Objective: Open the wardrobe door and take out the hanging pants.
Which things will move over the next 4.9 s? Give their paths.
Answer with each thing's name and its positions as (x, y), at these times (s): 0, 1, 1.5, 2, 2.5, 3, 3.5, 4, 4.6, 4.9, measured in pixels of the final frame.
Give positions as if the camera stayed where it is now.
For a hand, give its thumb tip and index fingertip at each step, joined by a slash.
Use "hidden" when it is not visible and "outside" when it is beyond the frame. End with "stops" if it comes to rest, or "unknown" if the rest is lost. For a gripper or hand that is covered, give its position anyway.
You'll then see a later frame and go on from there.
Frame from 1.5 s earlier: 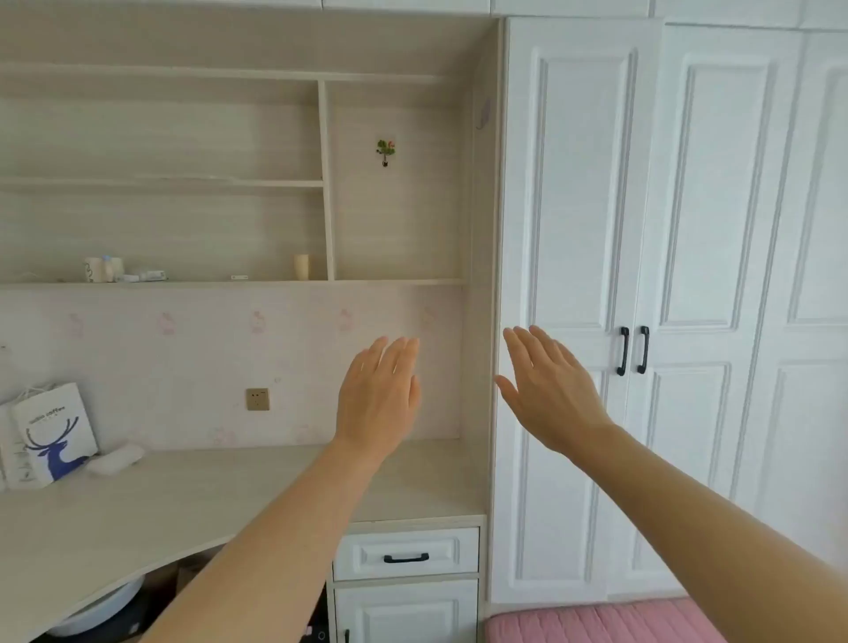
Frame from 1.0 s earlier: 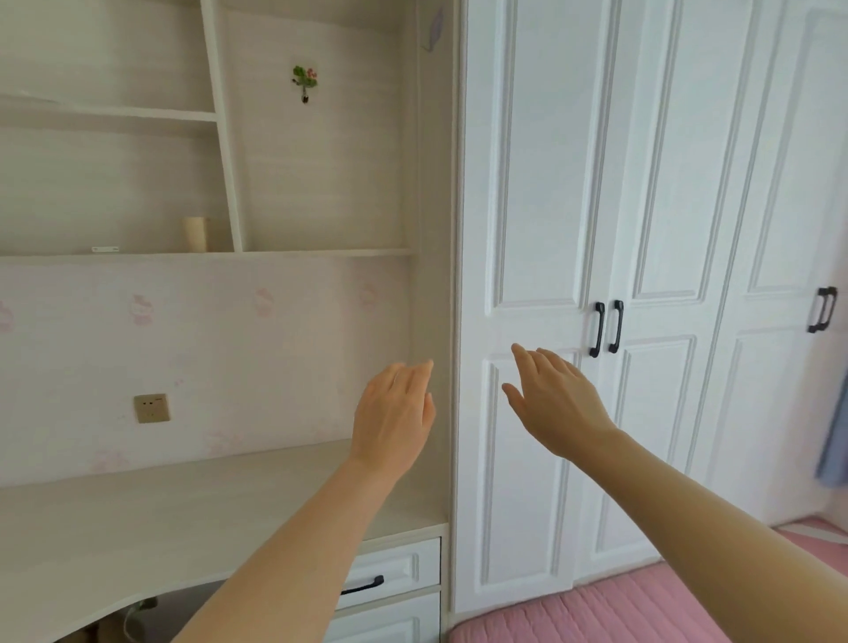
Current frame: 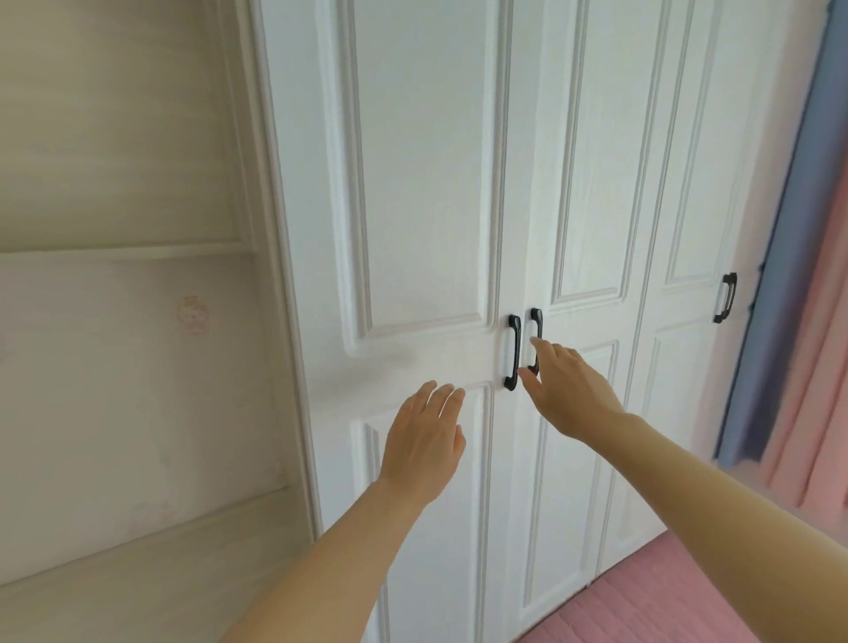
white wardrobe door with black handle: (413, 312) (388, 314) (408, 319) (434, 333) (418, 373) (341, 375) (313, 378) (286, 368) (121, 347) (121, 347)
left hand: (454, 436)/(458, 399) (523, 348)/(519, 331) (541, 365)/(543, 354) (577, 418)/(584, 407) (529, 560)/(524, 502) outside outside outside (474, 543)/(470, 480) (416, 437)/(413, 417)
right hand: (525, 366)/(535, 347) (529, 281)/(526, 269) (555, 297)/(551, 284) (609, 327)/(609, 312) (604, 426)/(613, 378) (323, 590)/(345, 454) (236, 622)/(273, 438) (473, 609)/(455, 479) (574, 479)/(551, 439) (497, 410)/(491, 393)

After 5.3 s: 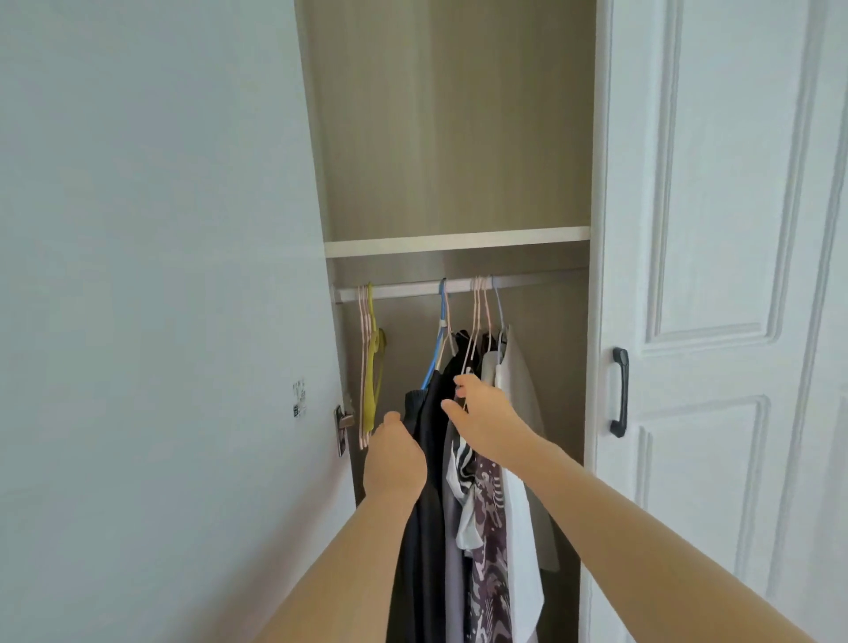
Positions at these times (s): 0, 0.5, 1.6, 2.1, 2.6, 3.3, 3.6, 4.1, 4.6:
black drawstring pants on blue hanger: (416, 544) (414, 505) (452, 498) (440, 486) (440, 490) outside outside hidden hidden
black garment on pink hanger: (435, 504) (435, 504) (485, 495) (477, 480) (479, 481) (530, 616) outside hidden hidden
left hand: (402, 431)/(398, 411) (406, 406)/(401, 390) (461, 382)/(450, 365) (445, 350)/(448, 350) (444, 342)/(449, 342) (473, 431)/(479, 425) (495, 548)/(496, 499) outside unknown
right hand: (446, 396)/(456, 371) (417, 392)/(434, 368) (479, 392)/(480, 373) (475, 374)/(470, 360) (483, 365)/(477, 350) (528, 465)/(525, 449) (605, 612)/(585, 580) unknown

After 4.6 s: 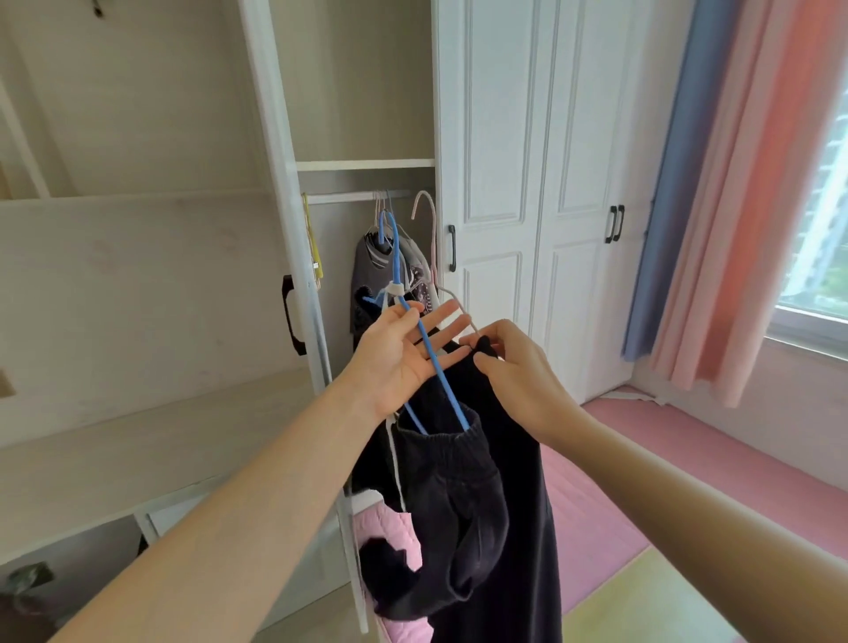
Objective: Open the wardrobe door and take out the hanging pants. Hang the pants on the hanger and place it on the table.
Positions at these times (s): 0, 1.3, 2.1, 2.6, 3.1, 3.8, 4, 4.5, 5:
black drawstring pants on blue hanger: (444, 510) outside outside outside outside outside outside outside outside
black garment on pink hanger: (517, 530) outside hidden hidden hidden outside outside outside outside
left hand: (423, 308)/(428, 308) (237, 529)/(271, 475) outside unknown
right hand: (481, 350)/(471, 341) (386, 579)/(361, 572) outside outside outside outside outside outside outside

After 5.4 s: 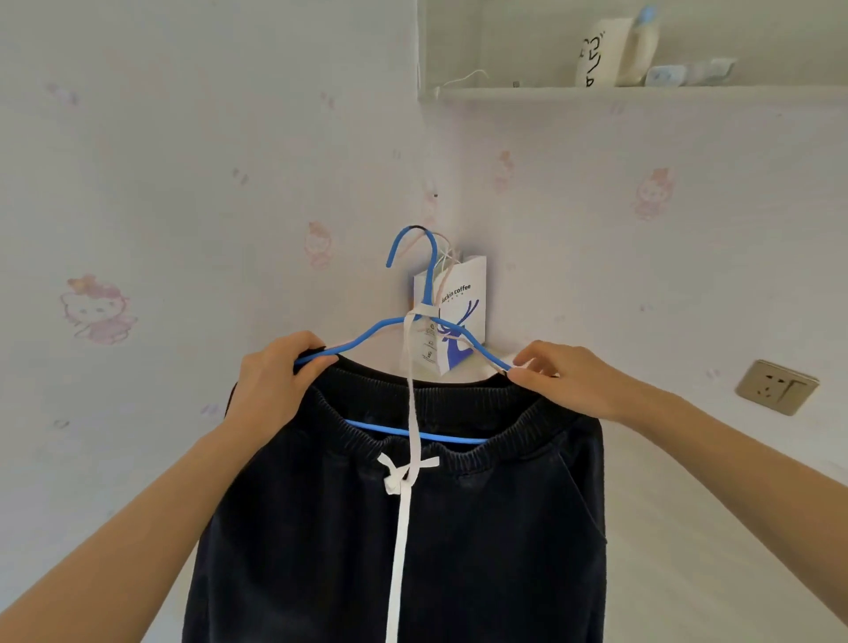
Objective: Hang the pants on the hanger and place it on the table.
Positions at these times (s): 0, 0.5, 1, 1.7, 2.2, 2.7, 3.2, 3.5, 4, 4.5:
black drawstring pants on blue hanger: (411, 544) (412, 528) (424, 482) (435, 513) (438, 515) (431, 524) (424, 545) stops
black garment on pink hanger: (437, 384) (434, 383) (430, 348) (432, 396) (435, 397) (434, 396) (438, 396) (438, 396) (438, 396) hidden
left hand: (330, 354)/(325, 361) (355, 363)/(353, 366) (371, 339)/(368, 343) (383, 386)/(382, 383) (384, 392)/(381, 386) (410, 420)/(400, 403) (408, 420)/(400, 399) (412, 473)/(406, 448) (401, 633)/(404, 586) outside
right hand: (508, 370)/(511, 369) (503, 372)/(500, 385) (488, 330)/(490, 336) (478, 383)/(480, 386) (475, 386)/(480, 390) (475, 387)/(480, 385) (474, 416)/(479, 398) (475, 462)/(480, 437) (475, 630)/(485, 592) outside

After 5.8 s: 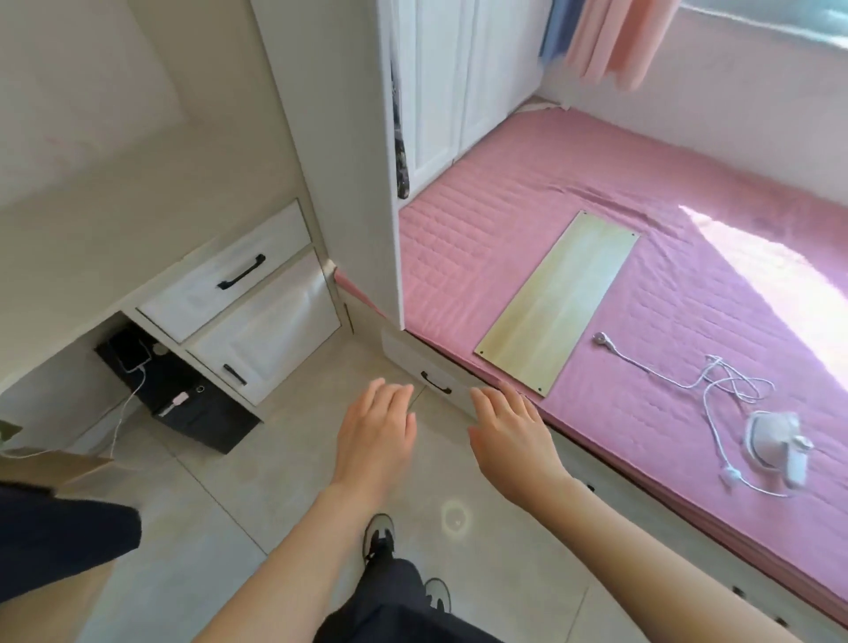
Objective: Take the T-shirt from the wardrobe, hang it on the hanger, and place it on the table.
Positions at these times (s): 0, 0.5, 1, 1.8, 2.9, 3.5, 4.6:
purple printed T-shirt on pink hanger: hidden hidden outside outside (333, 28) (310, 21) outside
gray T-shirt with black stripes on pink hanger: hidden hidden outside outside outside (336, 9) outside
left hand: (406, 419)/(405, 394) (452, 282)/(452, 267) (459, 187)/(458, 164) (406, 18)/outside outside outside outside
right hand: (477, 441)/(482, 401) (505, 311)/(514, 286) (500, 189)/(508, 170) (454, 17)/outside outside outside outside

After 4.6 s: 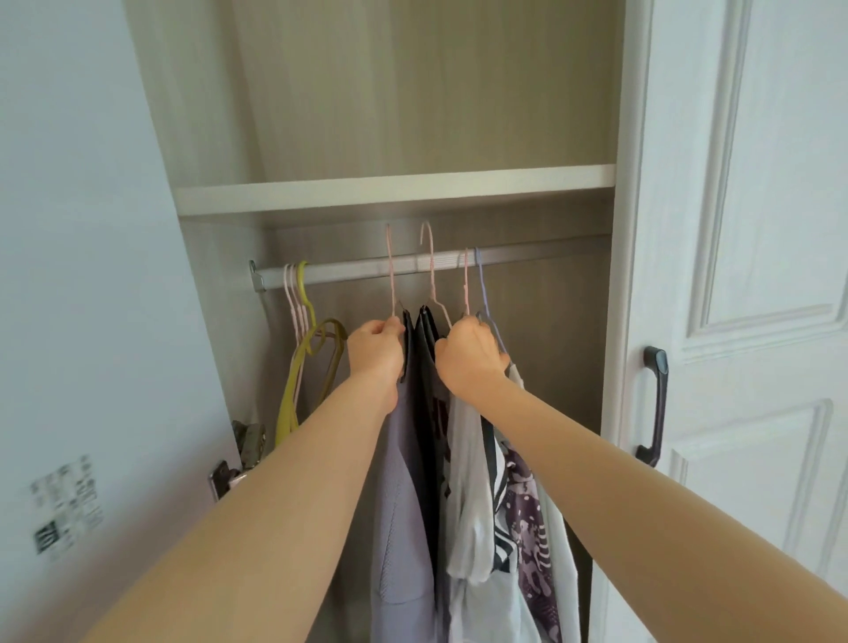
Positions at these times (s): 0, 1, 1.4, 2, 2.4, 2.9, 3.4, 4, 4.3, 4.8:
purple printed T-shirt on pink hanger: (400, 517) outside hidden hidden hidden hidden hidden hidden hidden hidden
gray T-shirt with black stripes on pink hanger: (477, 517) outside hidden hidden hidden hidden hidden hidden hidden hidden
left hand: (392, 321)/(406, 329) (352, 625)/(400, 615) unknown
right hand: (448, 342)/(461, 334) outside unknown

